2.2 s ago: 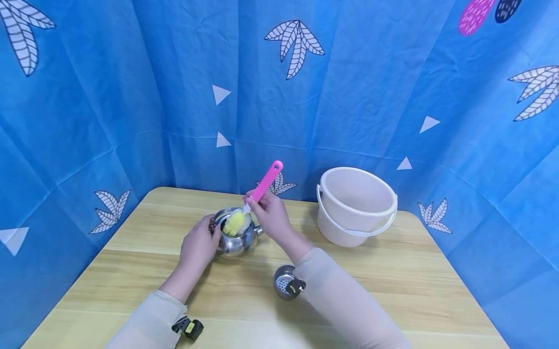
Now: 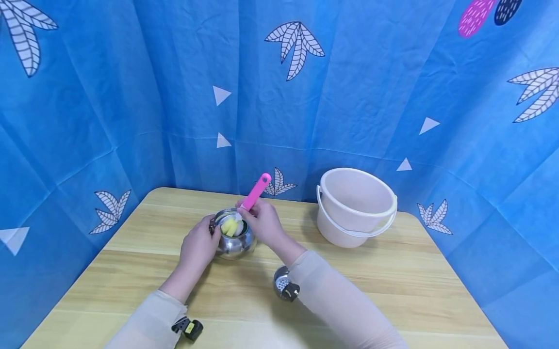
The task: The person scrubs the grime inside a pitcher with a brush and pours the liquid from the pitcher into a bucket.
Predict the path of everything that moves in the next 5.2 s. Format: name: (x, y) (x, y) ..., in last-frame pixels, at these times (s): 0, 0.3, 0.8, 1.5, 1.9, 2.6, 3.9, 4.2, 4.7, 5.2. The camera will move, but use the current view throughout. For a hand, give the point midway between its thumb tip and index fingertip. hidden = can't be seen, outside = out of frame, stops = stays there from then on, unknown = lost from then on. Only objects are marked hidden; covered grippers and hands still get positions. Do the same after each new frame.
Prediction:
pink-handled brush with yellow sponge head: (246, 206) (245, 206) (243, 209) (237, 208) (234, 206) (232, 202) (238, 195) (238, 195) (240, 196) (243, 198)

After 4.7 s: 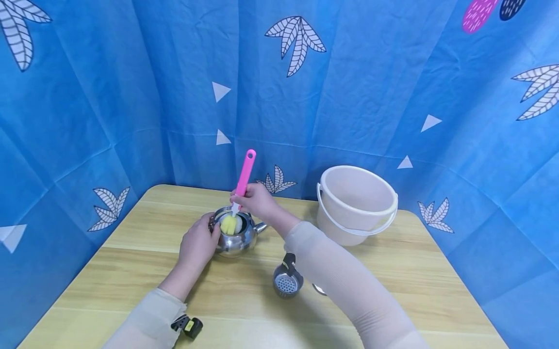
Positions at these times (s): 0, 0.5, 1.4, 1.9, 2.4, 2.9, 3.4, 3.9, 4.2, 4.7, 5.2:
pink-handled brush with yellow sponge head: (240, 194) (243, 196) (243, 200) (243, 202) (241, 206) (237, 208) (233, 210) (229, 209) (227, 207) (225, 203) (224, 202)
right hand: (227, 198) (230, 199) (229, 201) (229, 204) (227, 207) (225, 209) (222, 211) (220, 212) (219, 211) (216, 208) (215, 209)

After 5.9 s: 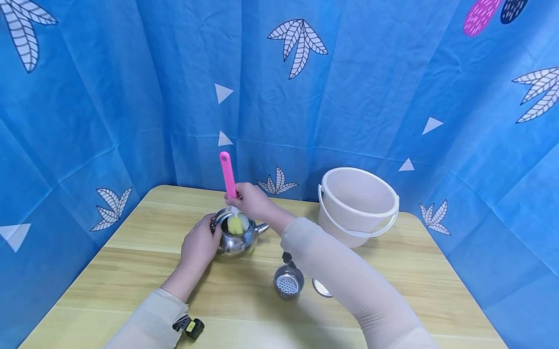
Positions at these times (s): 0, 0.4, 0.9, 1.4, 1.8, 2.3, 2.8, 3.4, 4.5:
pink-handled brush with yellow sponge head: (231, 194) (235, 192) (237, 192) (241, 193) (243, 194) (245, 196) (247, 200) (250, 205) (242, 214)
right hand: (222, 202) (224, 199) (226, 199) (229, 198) (230, 199) (232, 200) (235, 202) (237, 207) (230, 216)

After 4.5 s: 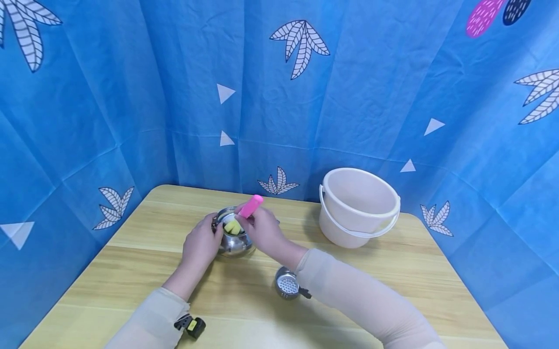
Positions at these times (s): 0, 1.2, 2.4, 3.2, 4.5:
pink-handled brush with yellow sponge head: (244, 214) (227, 219) (222, 203) (232, 192) (242, 191)
right hand: (231, 215) (216, 223) (213, 210) (222, 198) (230, 195)

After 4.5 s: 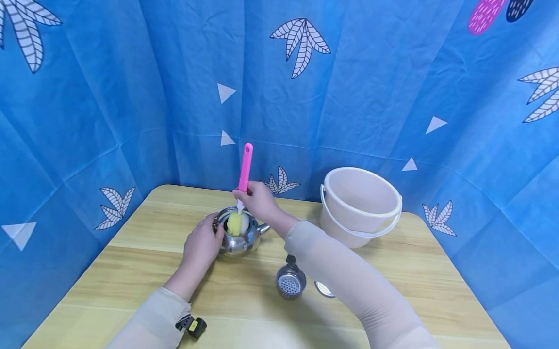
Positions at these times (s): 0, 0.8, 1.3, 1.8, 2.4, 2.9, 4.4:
pink-handled brush with yellow sponge head: (243, 191) (251, 195) (255, 198) (257, 198) (261, 197) (266, 194) (310, 189)
right hand: (231, 195) (239, 196) (243, 198) (245, 197) (249, 194) (257, 187) (300, 181)

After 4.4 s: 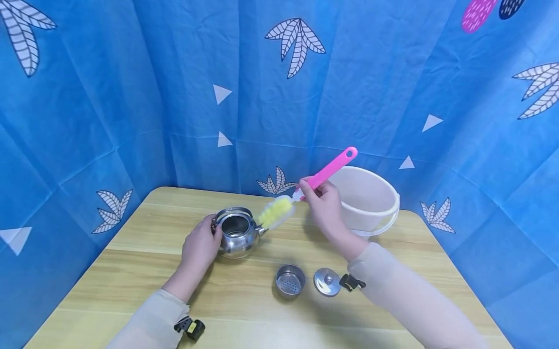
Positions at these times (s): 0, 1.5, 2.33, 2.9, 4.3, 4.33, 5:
pink-handled brush with yellow sponge head: (307, 188) (363, 209) (389, 217) (400, 219) (405, 233) (405, 233) (398, 238)
right hand: (297, 181) (353, 205) (379, 214) (392, 216) (390, 232) (389, 233) (387, 243)

